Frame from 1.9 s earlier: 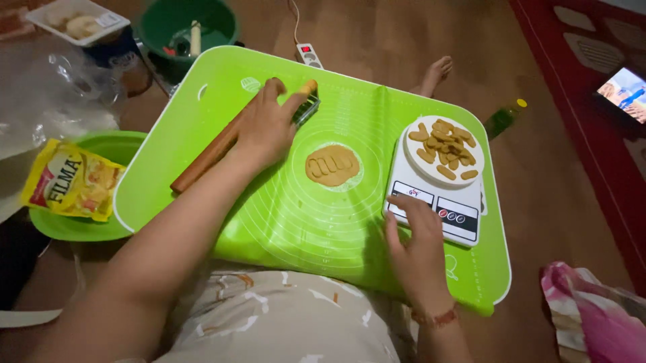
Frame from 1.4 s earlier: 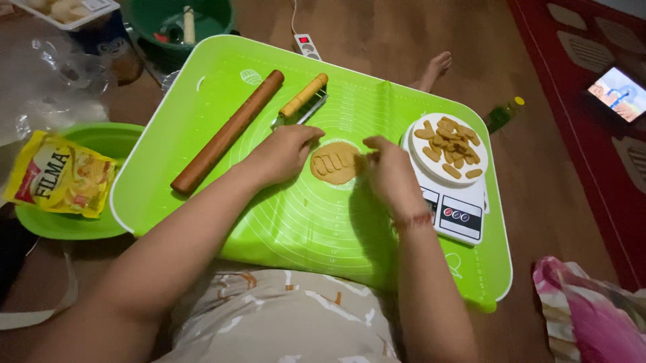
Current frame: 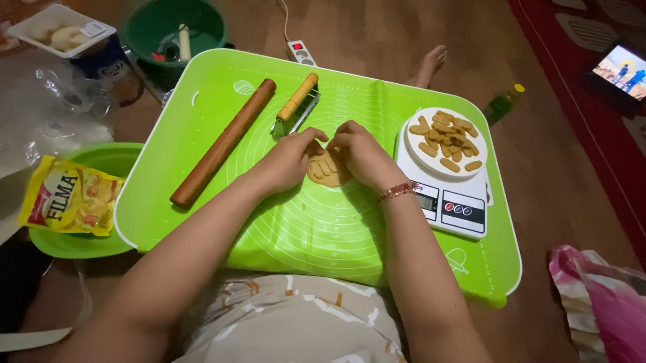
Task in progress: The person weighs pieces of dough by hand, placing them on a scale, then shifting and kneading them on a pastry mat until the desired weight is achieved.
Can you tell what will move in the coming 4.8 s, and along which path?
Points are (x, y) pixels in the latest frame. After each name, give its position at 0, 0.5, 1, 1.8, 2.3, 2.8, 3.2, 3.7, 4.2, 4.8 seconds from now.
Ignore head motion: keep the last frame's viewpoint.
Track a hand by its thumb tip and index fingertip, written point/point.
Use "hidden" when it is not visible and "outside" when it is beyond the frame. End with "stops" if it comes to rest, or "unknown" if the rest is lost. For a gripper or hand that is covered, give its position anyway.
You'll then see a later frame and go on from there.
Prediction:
small oblong dough piece: (316, 169) (316, 169) (316, 169) hidden hidden hidden (318, 159) (323, 148) (325, 150) (333, 139)
left hand: (304, 153)/(323, 138) (292, 156)/(311, 140) (315, 159)/(318, 153) (299, 149)/(300, 146) (299, 148)/(302, 143) (306, 146)/(311, 142) (312, 162)/(319, 156) (313, 154)/(317, 148) (315, 159)/(314, 158) (312, 176)/(310, 166)
right hand: (339, 150)/(332, 149) (345, 143)/(336, 130) (348, 144)/(337, 132) (316, 174)/(312, 167) (319, 174)/(321, 162) (324, 173)/(324, 164) (331, 164)/(325, 161) (330, 153)/(327, 139) (328, 157)/(325, 145) (338, 143)/(339, 130)

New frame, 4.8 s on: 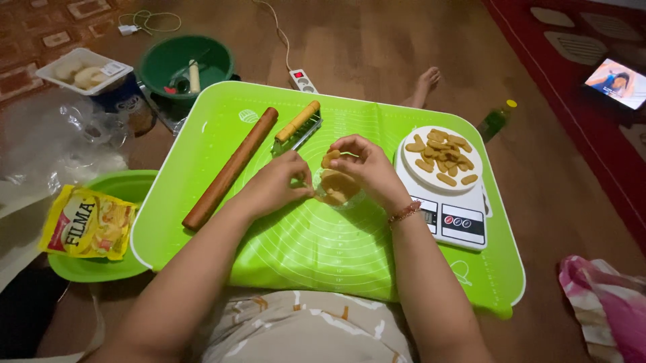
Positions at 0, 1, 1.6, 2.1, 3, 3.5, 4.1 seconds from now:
tiny dough scrap: hidden hidden hidden (315, 162) (299, 169) (296, 172) hidden
left hand: (311, 194)/(308, 185) (315, 169)/(313, 153) (313, 166)/(313, 152) (313, 166)/(313, 156) (312, 168)/(311, 158) (294, 174)/(294, 172) (296, 175)/(324, 149)

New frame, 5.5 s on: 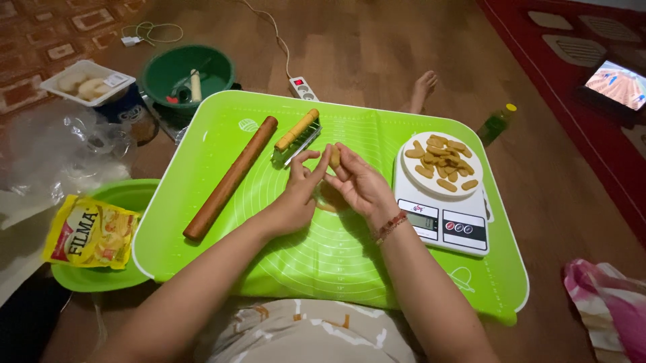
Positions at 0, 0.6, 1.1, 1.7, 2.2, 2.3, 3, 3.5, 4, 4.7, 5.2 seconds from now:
small oblong dough piece: (334, 157) (334, 155) (332, 155) (333, 157) (386, 162) (396, 163) (473, 171) hidden hidden hidden hidden
left hand: (307, 200)/(331, 148) (308, 200)/(331, 145) (308, 200)/(329, 145) (309, 200)/(330, 146) (303, 169)/(302, 130) (297, 165)/(295, 127) (293, 167)/(290, 130) (293, 168)/(294, 135) (291, 169)/(298, 146) (293, 171)/(300, 155) (291, 170)/(299, 155)
right hand: (349, 153)/(339, 146) (349, 153)/(340, 146) (345, 153)/(339, 145) (348, 152)/(342, 145) (343, 147)/(340, 123) (339, 157)/(346, 119) (510, 162)/(494, 156) (553, 145)/(537, 132) (534, 142)/(525, 127) (326, 206)/(321, 180) (323, 195)/(312, 183)

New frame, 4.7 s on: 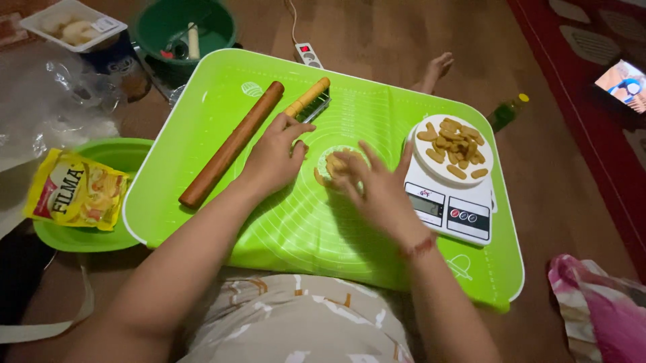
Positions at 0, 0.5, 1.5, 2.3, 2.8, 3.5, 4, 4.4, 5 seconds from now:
small oblong dough piece: hidden hidden hidden (329, 155) (329, 159) (448, 129) hidden hidden hidden
left hand: (303, 146)/(312, 129) (301, 145)/(310, 130) (302, 147)/(312, 133) (327, 153)/(329, 155) (317, 139)/(329, 147) (309, 126)/(323, 131) (304, 126)/(319, 129) (309, 139)/(318, 131) (323, 168)/(325, 163)
right hand: (336, 187)/(333, 159) (331, 174)/(321, 161) (347, 168)/(331, 160) (336, 160)/(332, 153) (331, 168)/(331, 153) (436, 134)/(447, 125) (536, 132)/(533, 130) (521, 112)/(505, 114) (362, 142)/(358, 137)

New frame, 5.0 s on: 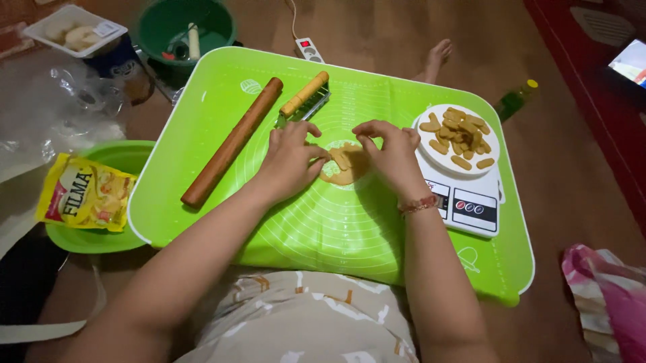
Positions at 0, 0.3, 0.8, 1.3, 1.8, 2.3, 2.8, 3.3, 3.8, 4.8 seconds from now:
small oblong dough piece: (340, 159) (340, 159) (342, 158) (343, 156) (344, 154) (349, 156) (349, 159) (366, 153) (468, 126) hidden
left hand: (324, 165)/(325, 160) (320, 160)/(331, 152) (316, 152)/(326, 147) (315, 151)/(326, 146) (336, 164)/(341, 149) (341, 158)/(345, 156) (340, 164)/(343, 172) (320, 138)/(346, 153) (322, 142)/(346, 148) (319, 157)/(337, 129)
right hand: (363, 138)/(359, 133) (362, 141)/(357, 139) (340, 167)/(331, 159) (345, 168)/(341, 158) (357, 166)/(353, 158) (354, 153)/(350, 137) (345, 174)/(339, 152) (363, 163)/(365, 146) (477, 136)/(485, 120) (382, 123)/(384, 121)

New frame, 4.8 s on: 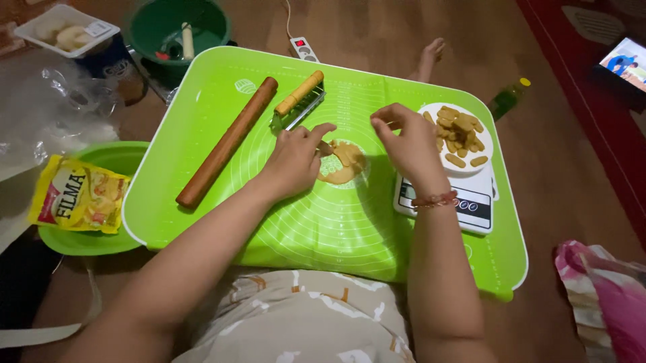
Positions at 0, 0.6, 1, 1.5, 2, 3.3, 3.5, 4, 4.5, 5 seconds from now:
wide ridged dough piece: (346, 155) (346, 155) (346, 158) (348, 156) (350, 155) (462, 123) (464, 119) stops
tiny dough scrap: hidden hidden hidden hidden hidden hidden hidden hidden (322, 154) (350, 133)
left hand: (314, 155)/(332, 127) (320, 152)/(336, 119) (320, 152)/(343, 112) (314, 137)/(319, 114) (316, 137)/(319, 113) (317, 139)/(325, 130) (317, 138)/(325, 129) (317, 141)/(325, 134) (326, 156)/(332, 152) (340, 151)/(348, 138)
right hand: (376, 120)/(378, 117) (357, 153)/(355, 149) (347, 160)/(339, 149) (348, 165)/(340, 153) (351, 164)/(349, 156) (471, 125)/(473, 122) (480, 122)/(482, 122) (552, 128)/(540, 130) (571, 126)/(552, 128) (533, 107)/(525, 108)

